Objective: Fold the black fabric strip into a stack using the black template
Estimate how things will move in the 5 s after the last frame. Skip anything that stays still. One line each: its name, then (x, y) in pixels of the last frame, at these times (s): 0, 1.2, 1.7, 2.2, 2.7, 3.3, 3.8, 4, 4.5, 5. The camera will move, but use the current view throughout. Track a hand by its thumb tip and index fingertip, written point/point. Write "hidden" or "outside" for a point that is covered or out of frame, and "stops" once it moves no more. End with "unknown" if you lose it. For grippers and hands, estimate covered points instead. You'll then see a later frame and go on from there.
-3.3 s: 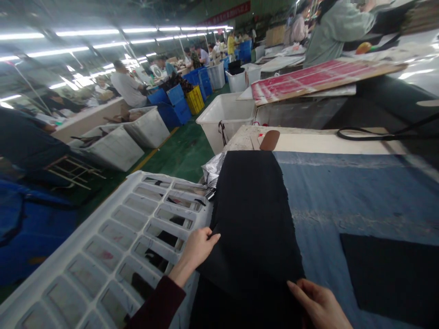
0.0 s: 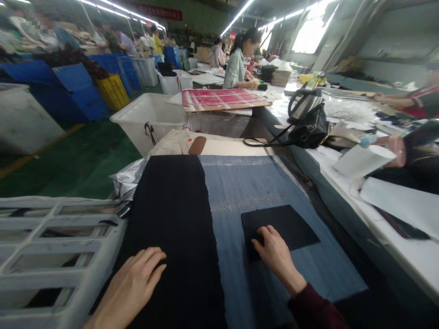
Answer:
black fabric piece: (280, 229) (286, 226) (289, 226) (296, 247) (310, 290) outside outside outside outside (161, 303)
left hand: (164, 264)/(168, 259) (257, 241)/(258, 241) (255, 248)/(259, 249) (251, 255)/(264, 248) (281, 248)/(295, 246) (195, 321)/(235, 325) unknown
right hand: (255, 240)/(257, 239) (270, 237)/(264, 238) (275, 235)/(271, 237) unknown

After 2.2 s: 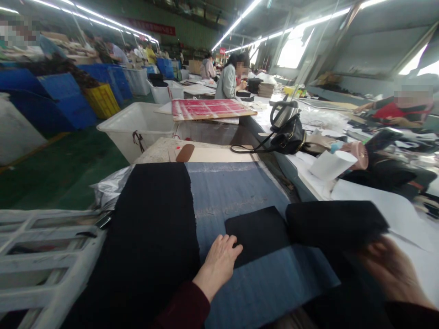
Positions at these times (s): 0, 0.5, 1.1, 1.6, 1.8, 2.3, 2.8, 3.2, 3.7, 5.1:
black fabric piece: (271, 247) (276, 291) outside outside outside outside (126, 317) (135, 293) (137, 287) (140, 285)
left hand: (230, 258)/(244, 250) (252, 248)/(267, 245) (164, 323)/(202, 323) unknown

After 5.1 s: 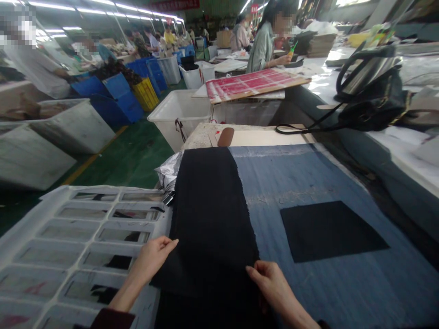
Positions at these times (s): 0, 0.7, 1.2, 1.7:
left hand: (179, 239)/(173, 251) (176, 239)/(171, 249) (176, 240)/(171, 248) (198, 259)/(203, 250)

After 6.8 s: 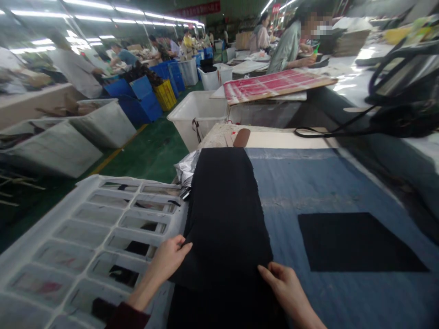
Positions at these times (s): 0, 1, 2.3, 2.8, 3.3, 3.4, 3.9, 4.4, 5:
black fabric piece: (221, 258) (230, 265) (260, 281) (260, 281) (260, 281) (260, 281) (260, 281) hidden hidden
black fabric piece: (353, 243) (353, 243) (353, 243) (360, 241) (402, 253) (400, 259) outside (231, 302) (225, 261)
right hand: (260, 266)/(270, 284) (262, 268)/(270, 283) (326, 256)/(327, 246) (340, 257)/(335, 249) outside/(435, 277) outside/(436, 284) outside/(346, 292) (276, 301)/(272, 301) (259, 260)/(268, 277)

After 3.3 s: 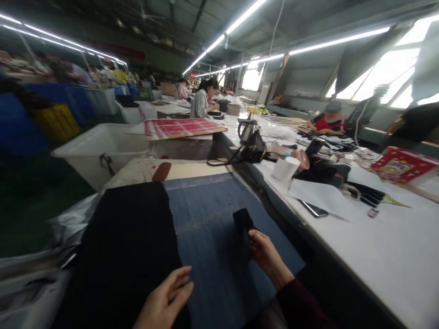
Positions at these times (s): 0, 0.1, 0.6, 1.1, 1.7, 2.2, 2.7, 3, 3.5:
black fabric piece: (244, 230) (241, 235) (220, 300) outside (119, 319) (120, 316) (116, 316) (116, 315) (121, 316)
left hand: (186, 284)/(189, 272) (200, 273)/(203, 261) (202, 316)/(203, 324) outside (67, 310)/(57, 328) (69, 310)/(59, 326) (70, 309)/(60, 325) stops
right hand: (249, 233)/(249, 237) (247, 236)/(247, 241) (216, 321)/(202, 273) (160, 320)/(162, 325) (161, 291)/(170, 304) (163, 288)/(170, 304) stops

